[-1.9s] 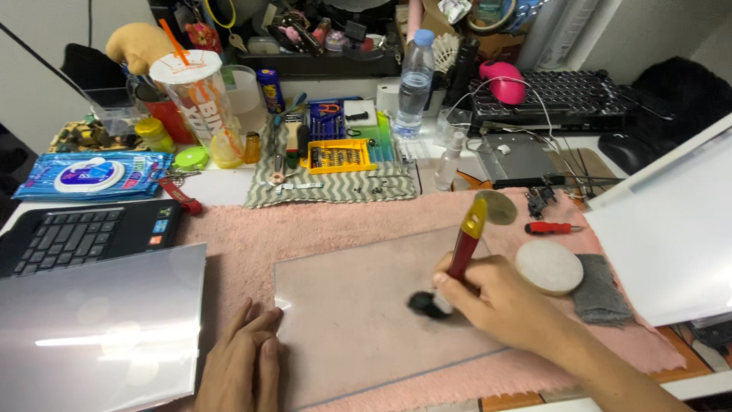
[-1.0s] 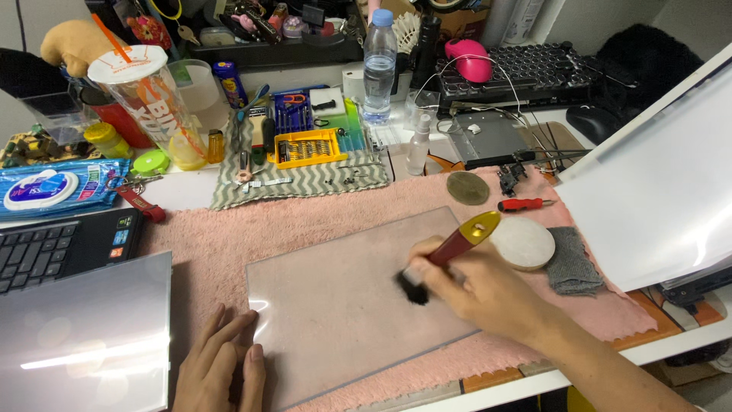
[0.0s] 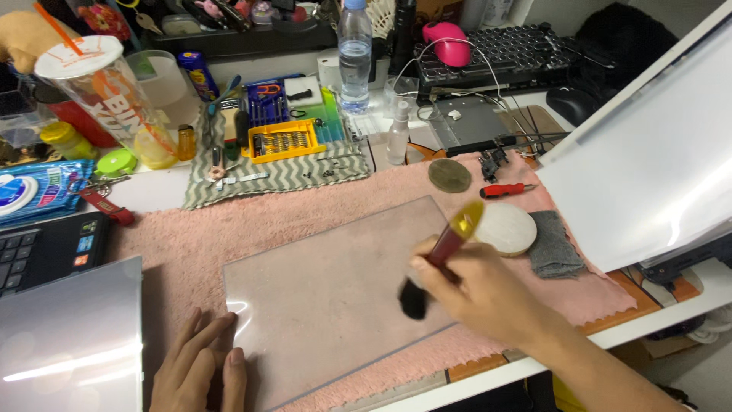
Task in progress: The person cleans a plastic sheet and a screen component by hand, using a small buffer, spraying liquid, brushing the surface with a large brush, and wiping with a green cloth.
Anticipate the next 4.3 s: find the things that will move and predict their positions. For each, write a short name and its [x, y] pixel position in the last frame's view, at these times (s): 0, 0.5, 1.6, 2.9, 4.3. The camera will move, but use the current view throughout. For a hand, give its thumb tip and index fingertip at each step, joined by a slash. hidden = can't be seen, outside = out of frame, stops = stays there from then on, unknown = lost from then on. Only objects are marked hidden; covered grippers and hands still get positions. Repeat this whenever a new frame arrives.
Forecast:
large brush with red and yellow handle: [439, 256] [439, 270] [454, 221] [444, 195] [500, 226]
left hand: [234, 347]/[229, 375] [233, 347]/[230, 373] [237, 345]/[241, 349] [241, 348]/[240, 355] [229, 349]/[230, 360]
right hand: [417, 270]/[414, 283] [420, 284]/[436, 302] [430, 237]/[420, 247] [428, 202]/[423, 210] [474, 237]/[480, 262]

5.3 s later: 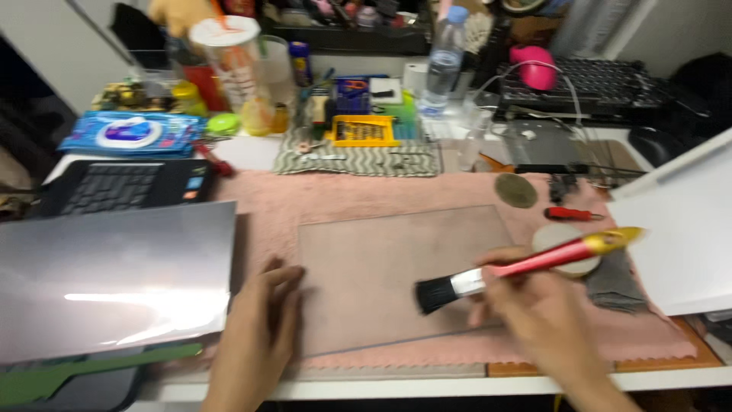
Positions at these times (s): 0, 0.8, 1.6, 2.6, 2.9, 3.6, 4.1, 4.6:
large brush with red and yellow handle: [520, 269] [557, 287] [346, 276] [502, 230] [352, 255] [577, 222] [360, 239] [541, 212]
left hand: [291, 299]/[295, 273] [274, 314]/[294, 277] [276, 309]/[295, 275] [279, 305]/[297, 274] [273, 307]/[296, 271] [286, 306]/[298, 274] [308, 308]/[298, 272] [311, 312]/[295, 270]
right hand: [485, 274]/[474, 273] [519, 297]/[522, 292] [325, 292]/[327, 288] [460, 246]/[457, 233] [332, 267]/[332, 269] [543, 233]/[542, 229] [339, 250]/[339, 251] [519, 220]/[521, 225]

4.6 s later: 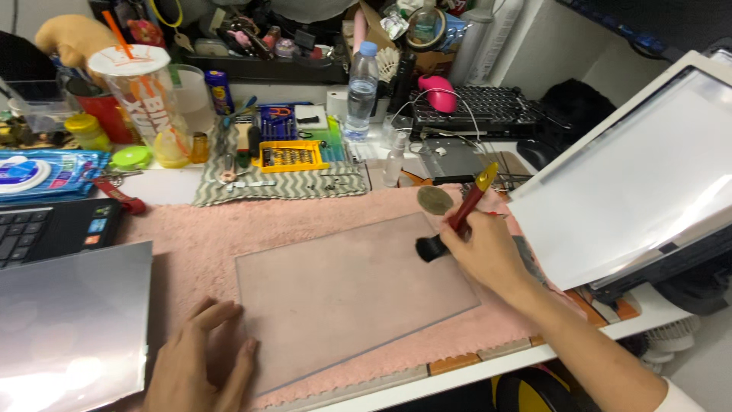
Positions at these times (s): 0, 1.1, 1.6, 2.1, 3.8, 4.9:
large brush with red and yellow handle: [457, 217] [291, 234] [451, 193] [343, 204] [355, 205] [355, 205]
round olive-green pad: [435, 200] [435, 200] [435, 200] [435, 200] [432, 201] [270, 263]
left hand: [252, 348]/[229, 307] [254, 345]/[244, 336] [254, 346]/[247, 337] [255, 346]/[249, 337] [219, 337]/[231, 318] [240, 286]/[228, 233]
right hand: [441, 227]/[443, 231] [269, 245]/[272, 249] [435, 204]/[434, 201] [337, 213]/[343, 225] [437, 217]/[413, 189] [274, 285]/[275, 265]

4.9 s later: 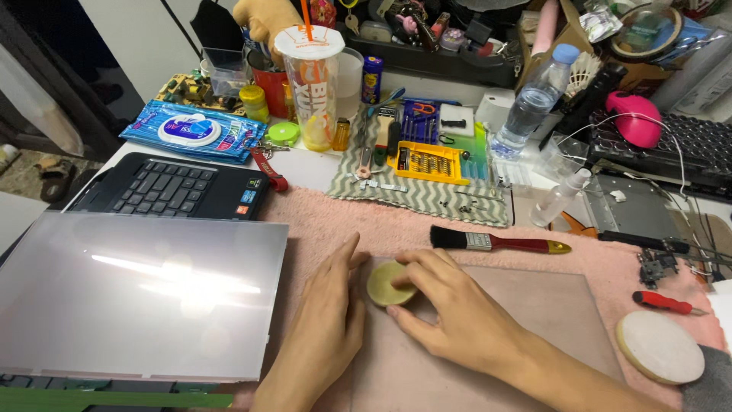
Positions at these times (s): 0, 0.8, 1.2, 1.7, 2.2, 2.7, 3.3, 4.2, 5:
round olive-green pad: [391, 284] [383, 276] [384, 278] [391, 313] [386, 403] [410, 271] [423, 365] [453, 300] [479, 272]
left hand: [356, 297]/[358, 239] [361, 289]/[361, 243] [362, 290]/[364, 243] [362, 292]/[366, 246] [365, 293]/[369, 250] [364, 308]/[373, 264] [366, 307]/[371, 263] [401, 324]/[402, 275] [432, 327]/[433, 278]
right hand: [392, 310]/[396, 288] [367, 306]/[355, 277] [370, 302]/[359, 272] [379, 347]/[366, 315] outside/[372, 380] [402, 291]/[380, 264] [412, 389]/[389, 363] [433, 323]/[413, 297] [461, 295]/[448, 265]

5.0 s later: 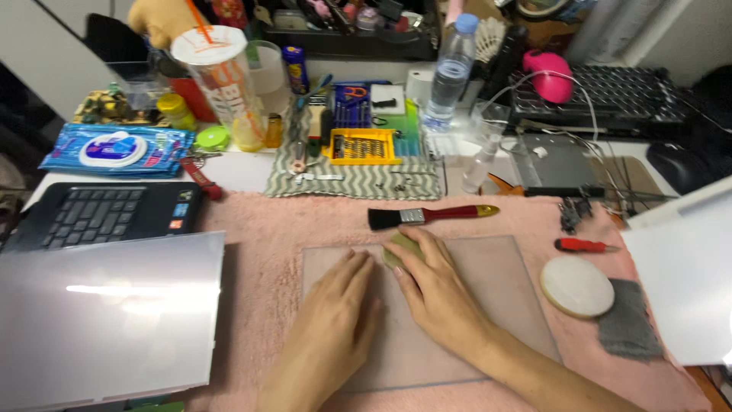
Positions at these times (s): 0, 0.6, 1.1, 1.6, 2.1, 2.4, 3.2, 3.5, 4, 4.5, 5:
round olive-green pad: [401, 248] [436, 360] [439, 273] [468, 324] [464, 308] [454, 257] [497, 257] [506, 340] [537, 311] [516, 306] [517, 356]
left hand: [376, 304]/[372, 259] [381, 312]/[390, 272] [399, 324]/[391, 273] [397, 322]/[390, 272] [397, 320]/[389, 271] [398, 318]/[391, 271] [396, 318]/[389, 269] [395, 319]/[388, 269] [390, 324]/[390, 276] [469, 352]/[472, 276] [374, 312]/[392, 290]
right hand: [400, 271]/[386, 244] [415, 359]/[432, 333] [434, 296]/[415, 268] [455, 346]/[440, 300] [448, 322]/[448, 290] [440, 274]/[439, 246] [483, 266]/[479, 243] [492, 358]/[484, 323] [519, 324]/[517, 283] [503, 331]/[490, 298] [505, 384]/[495, 339]

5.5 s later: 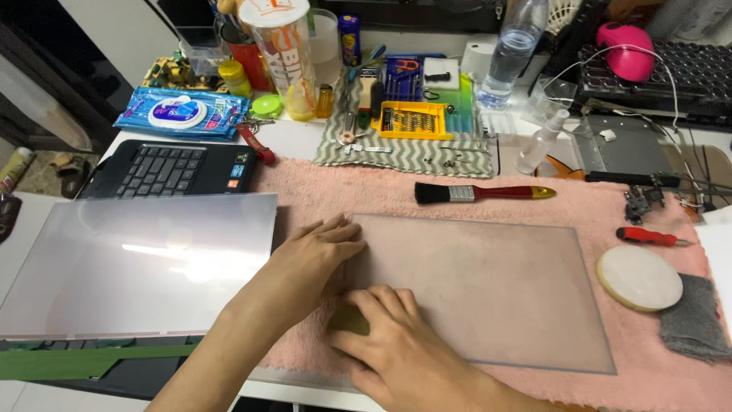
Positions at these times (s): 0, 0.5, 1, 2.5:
round olive-green pad: [350, 322] [482, 342] [576, 334] [515, 297]
left hand: [329, 280]/[365, 244] [343, 296]/[363, 243] [349, 310]/[363, 226] [346, 365]/[357, 247]
right hand: [348, 366]/[330, 341] [477, 372]/[455, 348] [566, 367]/[545, 323] [504, 325]/[487, 294]

